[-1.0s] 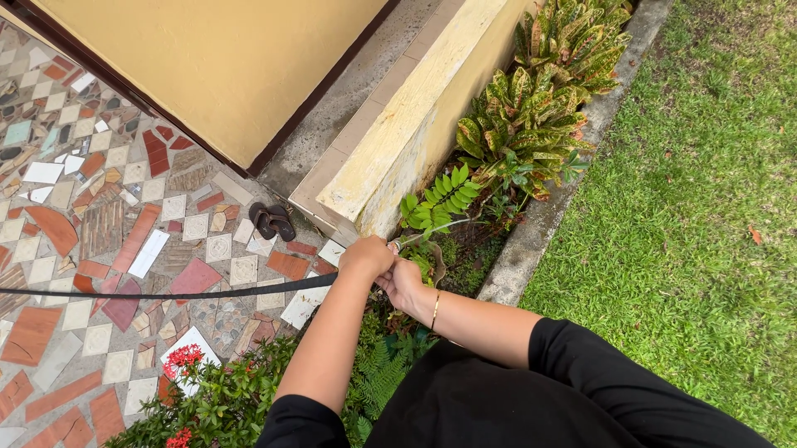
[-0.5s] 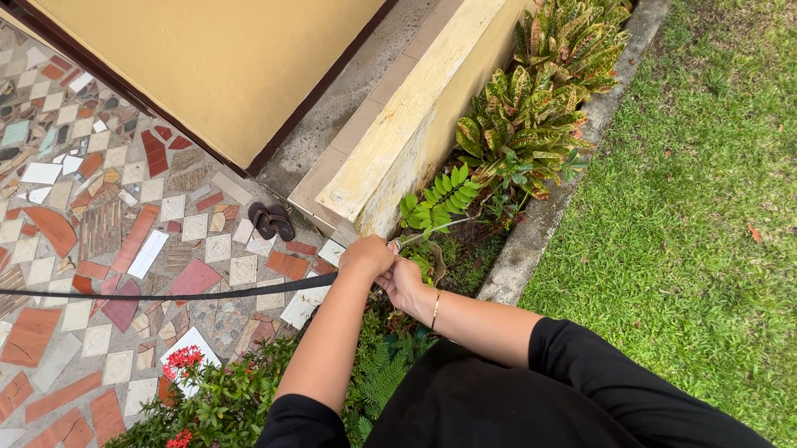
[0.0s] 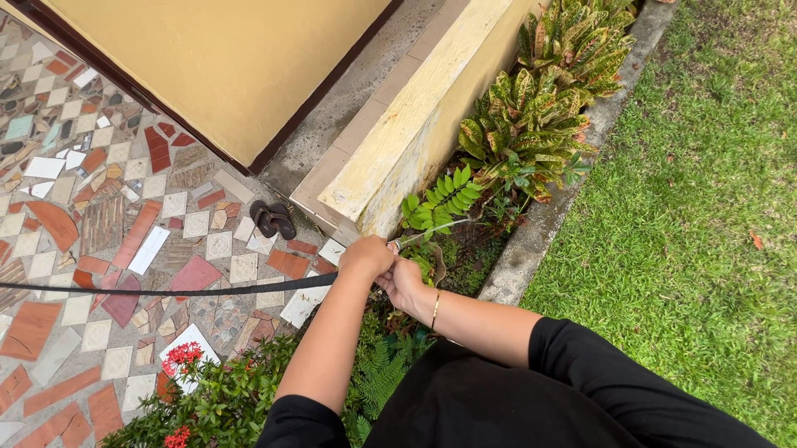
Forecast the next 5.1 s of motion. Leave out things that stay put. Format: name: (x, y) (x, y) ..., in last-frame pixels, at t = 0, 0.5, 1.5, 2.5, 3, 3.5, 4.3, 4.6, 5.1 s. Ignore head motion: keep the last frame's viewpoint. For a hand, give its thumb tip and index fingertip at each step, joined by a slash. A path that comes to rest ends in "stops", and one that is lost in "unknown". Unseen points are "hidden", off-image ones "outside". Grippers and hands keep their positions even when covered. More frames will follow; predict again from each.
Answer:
left hand: (391, 247)/(385, 250) (390, 247)/(385, 250) (389, 251)/(379, 255) (384, 243)/(378, 243) (390, 240)/(390, 232) stops
right hand: (393, 250)/(380, 256) (392, 250)/(378, 255) (387, 253)/(375, 259) (386, 247)/(377, 249) (400, 239)/(388, 242) (398, 239)/(387, 241) (399, 238)/(387, 241) (395, 241)/(383, 244) (394, 240)/(381, 242)

